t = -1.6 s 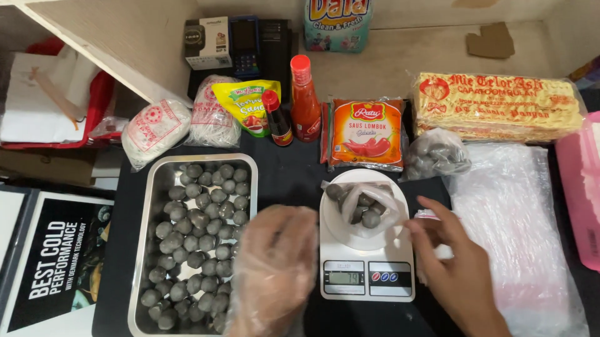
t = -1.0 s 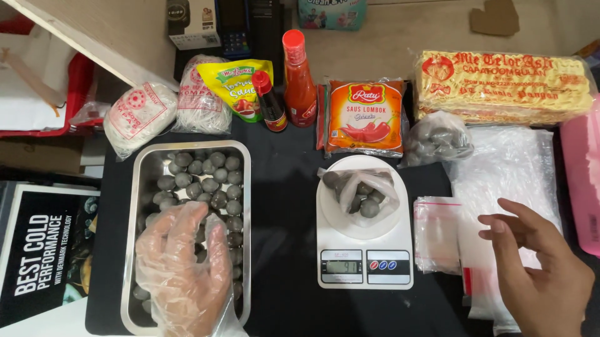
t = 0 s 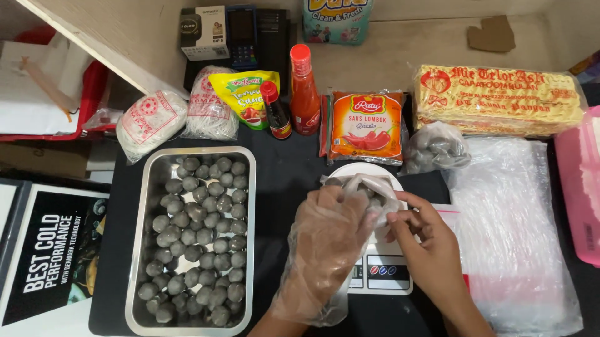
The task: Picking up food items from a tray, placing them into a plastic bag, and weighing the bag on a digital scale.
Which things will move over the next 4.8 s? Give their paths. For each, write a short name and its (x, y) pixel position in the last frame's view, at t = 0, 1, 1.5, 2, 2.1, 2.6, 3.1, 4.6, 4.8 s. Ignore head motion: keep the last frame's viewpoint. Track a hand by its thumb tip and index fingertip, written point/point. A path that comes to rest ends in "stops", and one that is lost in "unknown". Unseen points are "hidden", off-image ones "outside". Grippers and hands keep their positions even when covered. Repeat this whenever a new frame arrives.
clear plastic bag of gray meatballs: (371, 199) (367, 197) (368, 197) (360, 200) (360, 200) (358, 198) (358, 198) (358, 198) (365, 199)
gray meatball: hidden hidden hidden hidden hidden hidden hidden (265, 200) (347, 214)
left hand: (376, 216)/(358, 209) (354, 219)/(351, 201) (351, 216)/(347, 199) (328, 220)/(328, 202) (285, 215)/(285, 203) (221, 187)/(204, 188) (226, 189)/(219, 175) (268, 205)/(275, 193) (344, 219)/(353, 213)
right hand: (390, 217)/(392, 195) (390, 215)/(392, 194) (390, 215)/(391, 196) (387, 223)/(391, 197) (387, 226)/(393, 198) (405, 229)/(404, 211) (402, 229)/(403, 212) (393, 217)/(399, 197) (389, 207)/(392, 191)

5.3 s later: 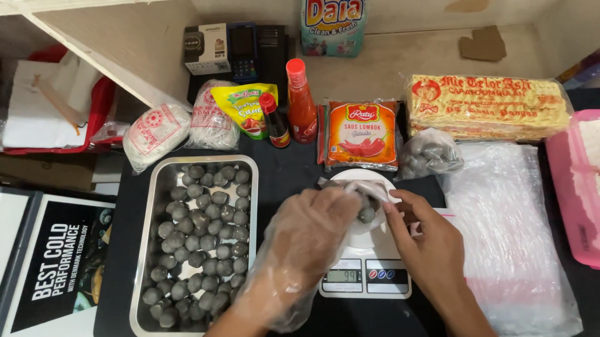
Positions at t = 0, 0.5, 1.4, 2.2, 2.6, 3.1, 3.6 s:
clear plastic bag of gray meatballs: (367, 204) (356, 199) (363, 203) (366, 213) (363, 215) (372, 240) (371, 240)
left hand: (345, 212)/(351, 208) (258, 227)/(252, 212) (336, 196)/(338, 203) (341, 203)/(336, 180) (341, 211)/(339, 186) (346, 237)/(351, 228) (346, 239)/(345, 243)
right hand: (388, 209)/(391, 196) (460, 236)/(480, 209) (394, 203)/(391, 193) (402, 205)/(399, 200) (391, 228)/(389, 192) (406, 241)/(403, 221) (408, 241)/(400, 228)

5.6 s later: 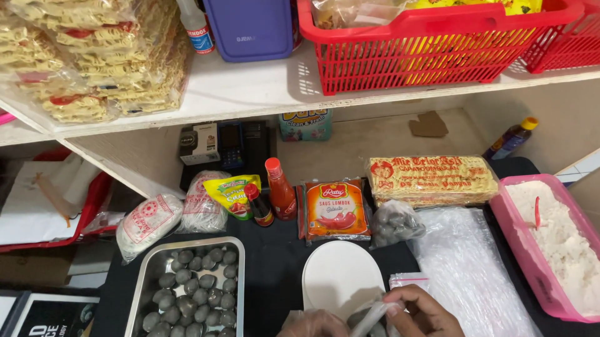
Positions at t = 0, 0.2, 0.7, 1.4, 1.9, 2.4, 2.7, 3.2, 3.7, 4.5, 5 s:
clear plastic bag of gray meatballs: (371, 318) (366, 321) (348, 275) (350, 286) (340, 284) (358, 322) outside (349, 332) (343, 295) (343, 300) (347, 299)
left hand: outside (339, 318)/(346, 314) (335, 294)/(337, 293) (332, 296)/(325, 280) (326, 297)/(327, 292) outside/(327, 288) (362, 336)/(362, 319) outside/(370, 315) (306, 303)/(324, 301) (346, 316)/(334, 324) (326, 310)/(317, 302)
right hand: (387, 308)/(385, 301) (385, 312)/(384, 305) (369, 282)/(363, 271) (376, 285)/(372, 283) (364, 298)/(365, 293) (395, 310)/(394, 324) (382, 334)/(367, 327) (377, 324)/(371, 314) (373, 295)/(366, 282) (367, 315)/(372, 312) (376, 306)/(380, 298)

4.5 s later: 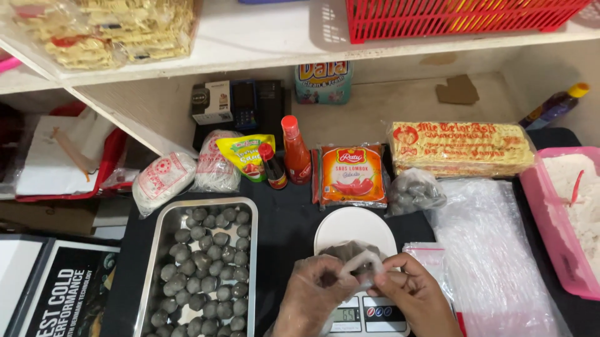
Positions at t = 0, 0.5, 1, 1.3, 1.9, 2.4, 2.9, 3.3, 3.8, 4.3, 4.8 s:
clear plastic bag of gray meatballs: (354, 263) (358, 263) (367, 273) (360, 268) (365, 294) (371, 296) (370, 296) (359, 256) (358, 258) (362, 261) (365, 261)
left hand: (357, 278)/(345, 285) (337, 271)/(328, 263) (356, 286)/(348, 294) (329, 278)/(334, 262) (341, 292)/(338, 298) (342, 292)/(341, 301) (346, 308)/(344, 313) (337, 282)/(334, 277) (347, 282)/(340, 289) (354, 299)/(350, 301) (338, 279)/(340, 283)
right hand: (378, 279)/(383, 276) (388, 271)/(393, 264) (383, 279)/(383, 285) (384, 278)/(407, 287) (404, 303)/(393, 300) (410, 299)/(401, 290) (410, 296)/(402, 287) (394, 280)/(393, 273) (393, 287)/(387, 281) (394, 284)/(401, 288) (400, 278)/(408, 286)

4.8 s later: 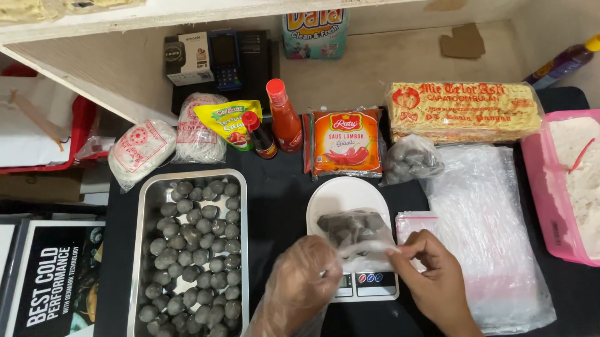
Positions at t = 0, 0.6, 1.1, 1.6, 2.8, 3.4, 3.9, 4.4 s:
clear plastic bag of gray meatballs: (357, 237) (361, 233) (364, 219) (357, 216) (353, 233) (352, 235) (353, 242) (353, 237)
left hand: (330, 257)/(332, 262) (318, 262)/(323, 225) (334, 235)/(338, 229) (334, 256)/(338, 237) (343, 269)/(328, 268) (331, 274)/(327, 266) (350, 291)/(345, 285) (333, 272)/(321, 274)
right hand: (393, 252)/(400, 260) (401, 235)/(387, 228) (407, 217)/(402, 207) (387, 233)/(401, 248) (386, 274)/(397, 275) (387, 264)/(404, 280) (381, 263)/(401, 268) (393, 267)/(411, 268)

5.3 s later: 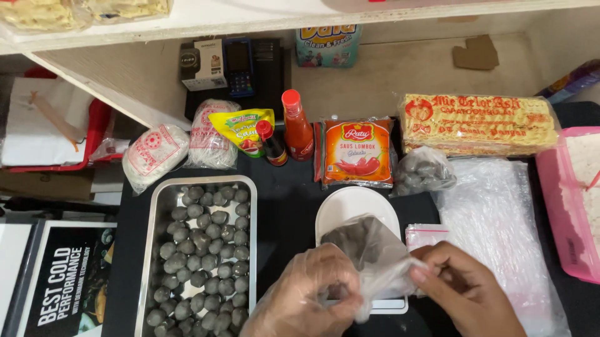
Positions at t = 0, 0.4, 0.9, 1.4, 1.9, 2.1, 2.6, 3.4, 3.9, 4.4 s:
clear plastic bag of gray meatballs: (370, 253) (376, 199) (360, 220) (359, 225) (360, 226) (360, 228) (360, 230) (357, 230) (357, 232) (358, 235)
left hand: (356, 298)/(354, 296) (337, 228)/(341, 224) (342, 274)/(332, 275) (347, 299)/(358, 287) (343, 294)/(336, 281) (337, 296)/(344, 281) (362, 320)/(355, 300) (337, 282)/(321, 290) (349, 311)/(342, 308) (340, 329)/(334, 323)
right hand: (415, 273)/(423, 278) (408, 212)/(420, 225) (402, 281)/(404, 266) (400, 282)/(403, 288) (407, 290)/(425, 304) (396, 287)/(416, 299) (389, 294)/(418, 303) (385, 298)/(385, 287) (403, 300)/(396, 286) (396, 290)/(409, 313)

